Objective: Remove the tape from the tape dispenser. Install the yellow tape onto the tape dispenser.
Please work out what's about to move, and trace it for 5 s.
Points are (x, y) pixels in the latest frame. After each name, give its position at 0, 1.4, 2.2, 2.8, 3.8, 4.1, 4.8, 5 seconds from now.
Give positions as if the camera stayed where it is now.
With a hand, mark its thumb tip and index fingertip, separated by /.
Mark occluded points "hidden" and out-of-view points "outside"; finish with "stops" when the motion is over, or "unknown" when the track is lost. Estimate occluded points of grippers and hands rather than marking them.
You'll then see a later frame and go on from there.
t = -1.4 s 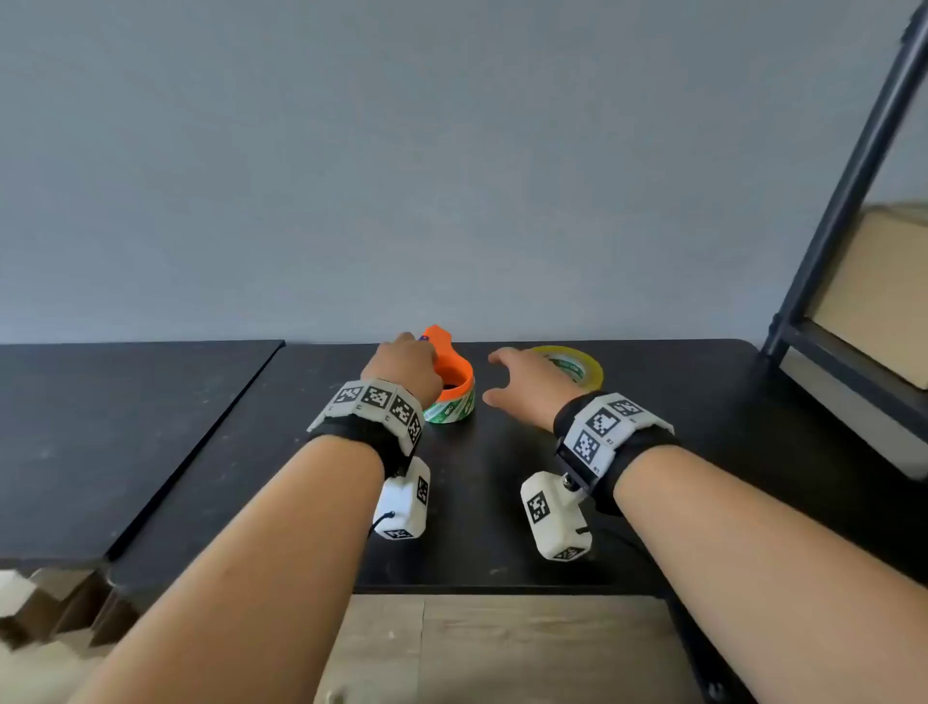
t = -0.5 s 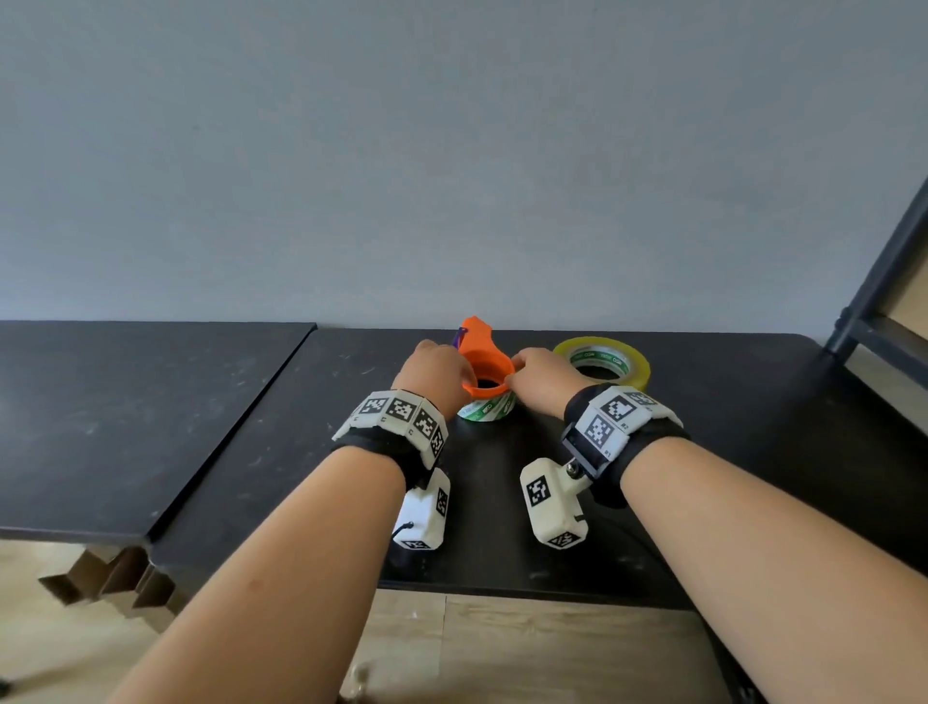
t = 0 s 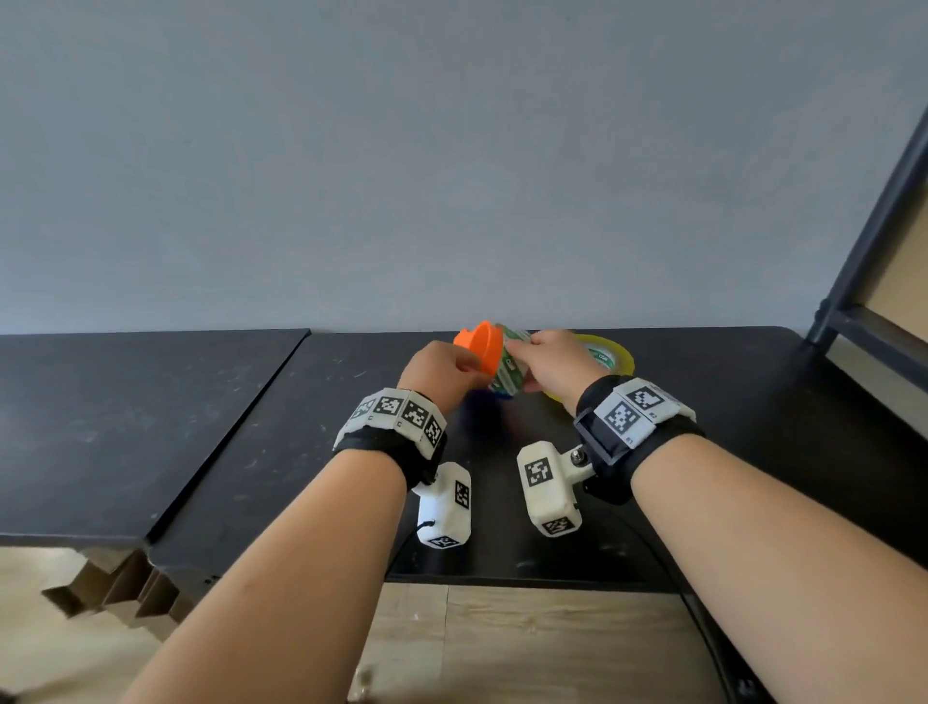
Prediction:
orange and blue tape dispenser: (480, 348) (458, 366) (465, 335) (428, 362) stops
green and white tape roll: (509, 361) (513, 357) (530, 327) (685, 372) (713, 387) stops
yellow tape roll: (602, 359) (602, 359) (602, 359) (602, 359) (585, 369) (572, 352) (561, 314) (559, 312)
left hand: (489, 379)/(490, 376) (429, 347)/(433, 350) (470, 367)/(467, 369) (561, 367)/(563, 369) (512, 367)/(517, 372) (535, 358)/(531, 380) (549, 320)/(535, 291) (548, 321)/(536, 289)
right hand: (503, 338)/(509, 355) (516, 349)/(509, 348) (557, 348)/(536, 322) (702, 376)/(707, 371) (599, 385)/(574, 372) (572, 367)/(561, 349) (565, 312)/(556, 301) (565, 315)/(554, 302)

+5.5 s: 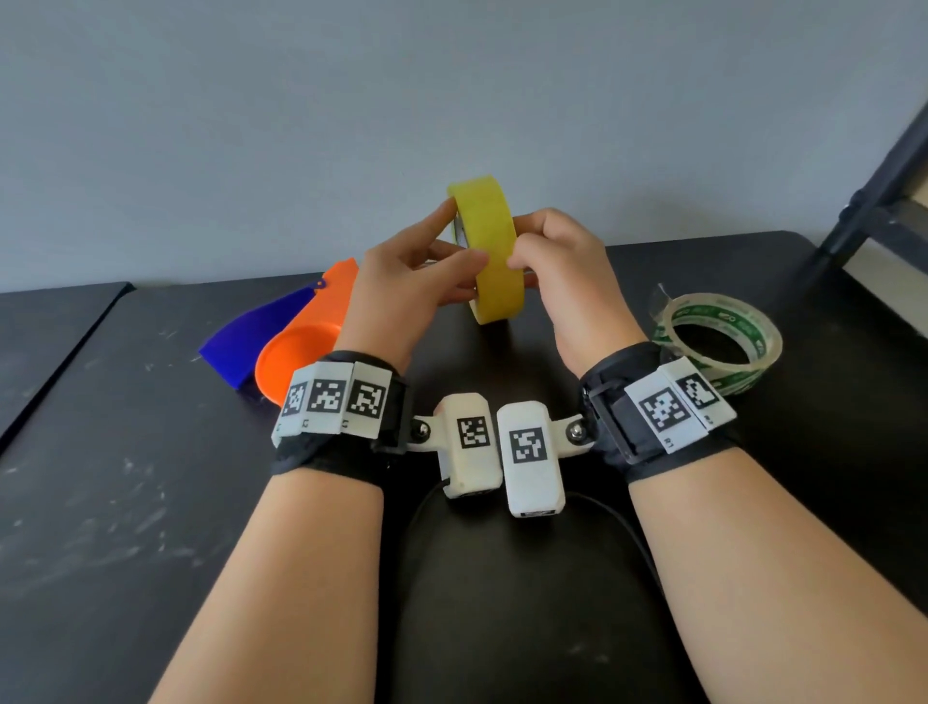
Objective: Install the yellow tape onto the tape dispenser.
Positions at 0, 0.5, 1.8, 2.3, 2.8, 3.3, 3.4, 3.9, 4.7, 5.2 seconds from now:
left hand: (482, 255)/(457, 204) (468, 228)/(448, 196) (493, 274)/(473, 212) (494, 263)/(465, 216) (497, 274)/(467, 205) (503, 285)/(466, 210) (502, 283)/(466, 214) (502, 289)/(471, 213) (503, 272)/(464, 213) (480, 253)/(464, 234)
right hand: (508, 257)/(490, 247) (510, 273)/(478, 213) (513, 261)/(479, 246) (515, 270)/(486, 267) (507, 256)/(481, 262) (516, 273)/(482, 256) (512, 272)/(481, 261) (518, 267)/(515, 281) (515, 262)/(501, 268) (512, 268)/(479, 250)

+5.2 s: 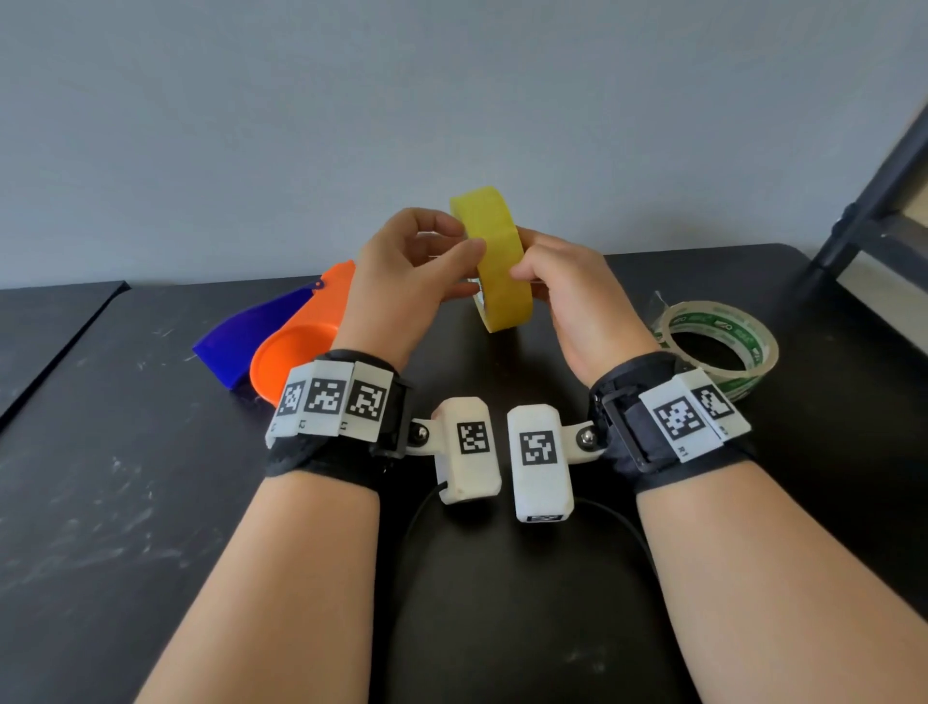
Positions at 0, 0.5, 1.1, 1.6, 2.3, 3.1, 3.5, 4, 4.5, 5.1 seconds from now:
left hand: (479, 255)/(463, 235) (494, 272)/(473, 228) (478, 258)/(465, 226) (494, 271)/(475, 223) (490, 261)/(464, 204) (491, 257)/(460, 204) (492, 259)/(462, 206) (482, 244)/(459, 210) (487, 252)/(463, 211) (497, 259)/(468, 213)
right hand: (511, 270)/(479, 250) (514, 267)/(485, 229) (507, 262)/(473, 248) (515, 269)/(480, 236) (516, 256)/(489, 240) (517, 263)/(490, 245) (521, 280)/(486, 243) (523, 249)/(492, 244) (520, 272)/(490, 263) (523, 268)/(505, 267)

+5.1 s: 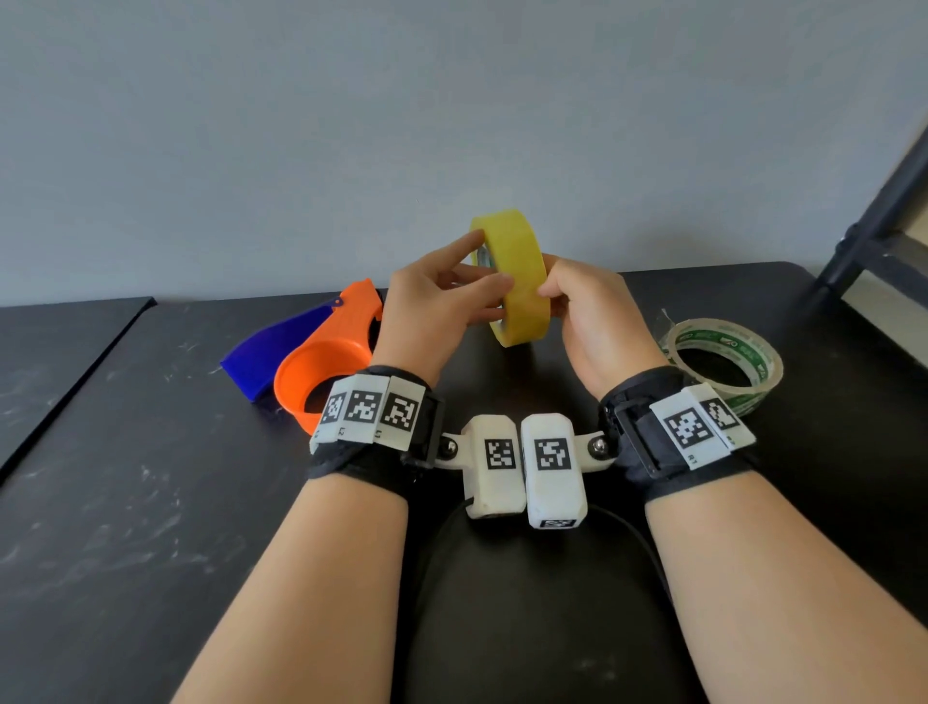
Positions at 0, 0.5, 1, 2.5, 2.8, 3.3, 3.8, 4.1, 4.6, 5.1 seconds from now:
yellow tape roll: (512, 277) (512, 280) (518, 269) (524, 309) (536, 331) (552, 365) (549, 358) (559, 368) (559, 373) (540, 388)
left hand: (508, 279)/(481, 235) (512, 283)/(483, 240) (512, 297)/(490, 250) (489, 269)/(517, 251) (513, 287)/(527, 284) (477, 341)/(480, 347) (475, 267)/(500, 244) (527, 299)/(535, 292) (504, 280)/(510, 284) (474, 279)/(479, 279)
right hand: (534, 287)/(516, 285) (536, 284)/(520, 286) (545, 310)/(507, 256) (526, 336)/(502, 280) (533, 350)/(507, 292) (535, 371)/(512, 318) (543, 362)/(520, 318) (546, 364)/(517, 331) (556, 351)/(533, 321) (536, 348)/(526, 365)

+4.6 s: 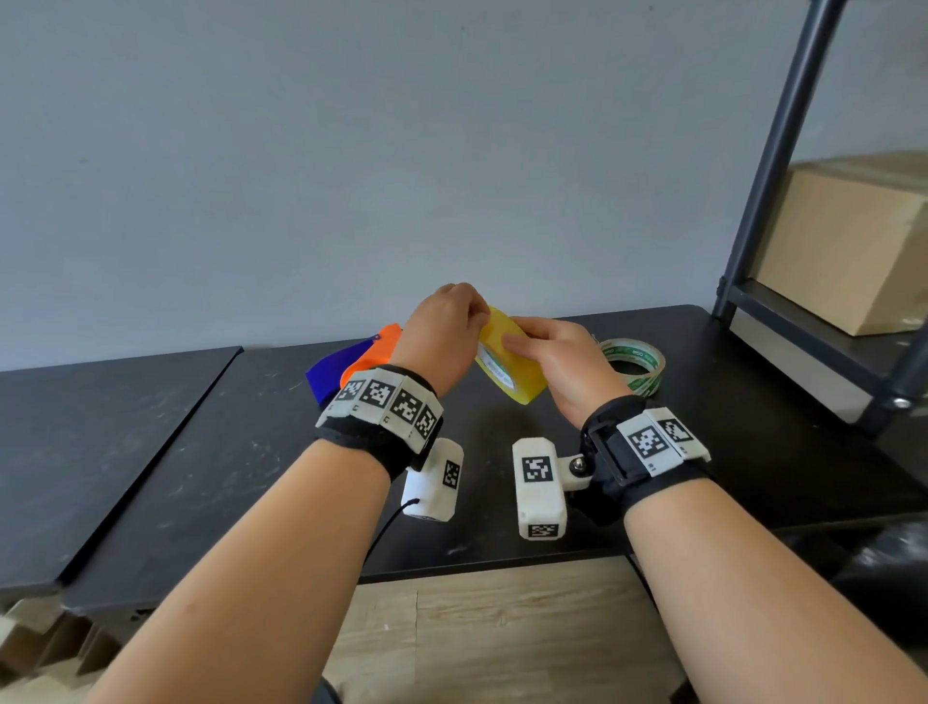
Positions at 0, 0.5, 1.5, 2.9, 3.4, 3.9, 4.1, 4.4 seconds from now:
orange and blue tape dispenser: (357, 363) (357, 363) (357, 363) (457, 347) (436, 388) (447, 386) (456, 381) (461, 382)
yellow tape roll: (508, 356) (499, 368) (491, 372) (508, 326) (496, 342) (501, 343) (508, 344) (517, 329)
left hand: (474, 307)/(479, 311) (460, 309)/(464, 311) (399, 316)/(419, 305) (415, 340)/(418, 343) (393, 397)/(405, 401) (450, 391)/(466, 373) (449, 385)/(482, 355) (446, 373)/(467, 354)
right hand: (503, 342)/(491, 328) (493, 341)/(490, 353) (478, 328)/(521, 357) (502, 305)/(516, 329) (491, 325)/(507, 340) (497, 327)/(511, 344) (506, 326)/(519, 342) (526, 303)/(532, 327)

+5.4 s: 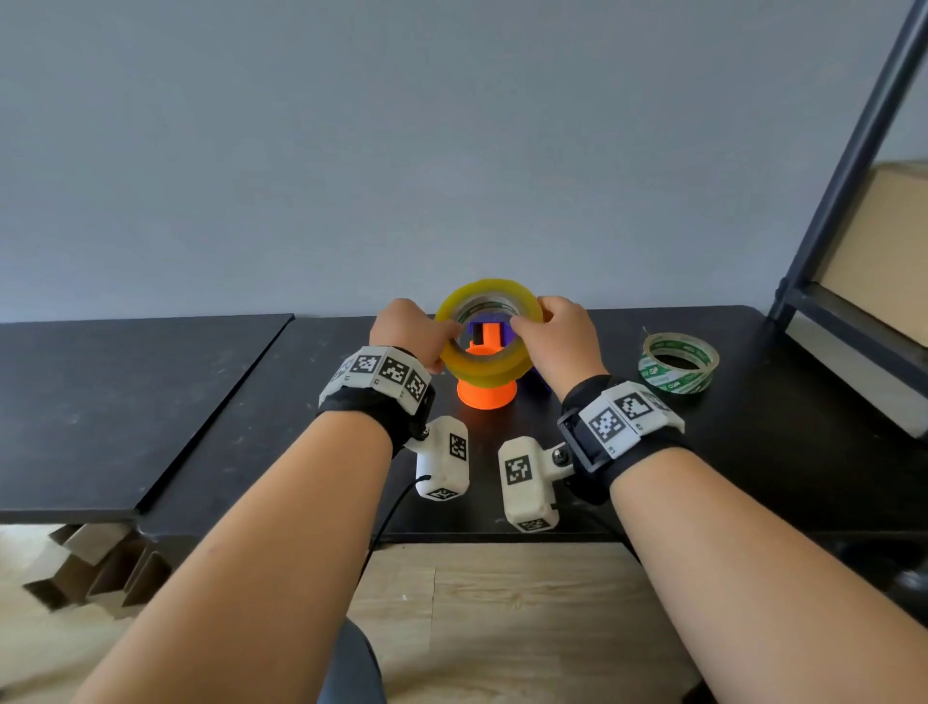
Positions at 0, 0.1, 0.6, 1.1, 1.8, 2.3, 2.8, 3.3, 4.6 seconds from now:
orange and blue tape dispenser: (489, 363) (489, 363) (489, 363) (489, 363) (503, 349) (519, 349) (514, 351) (517, 340) (526, 341)
yellow tape roll: (489, 331) (486, 339) (483, 365) (483, 376) (487, 368) (499, 350) (496, 350) (499, 341) (513, 344)
left hand: (454, 327)/(439, 347) (454, 333)/(435, 350) (457, 352)/(434, 367) (463, 347)/(433, 381) (481, 338)/(427, 342) (509, 336)/(483, 299) (486, 346)/(474, 303) (516, 341)/(489, 319) (521, 345)/(505, 319)
right hand: (513, 320)/(520, 332) (513, 324)/(518, 318) (504, 348)/(513, 348) (504, 354)/(527, 329) (513, 363)/(524, 358) (550, 344)/(537, 331) (545, 341)/(516, 310) (544, 316)/(526, 305) (546, 307)/(538, 315)

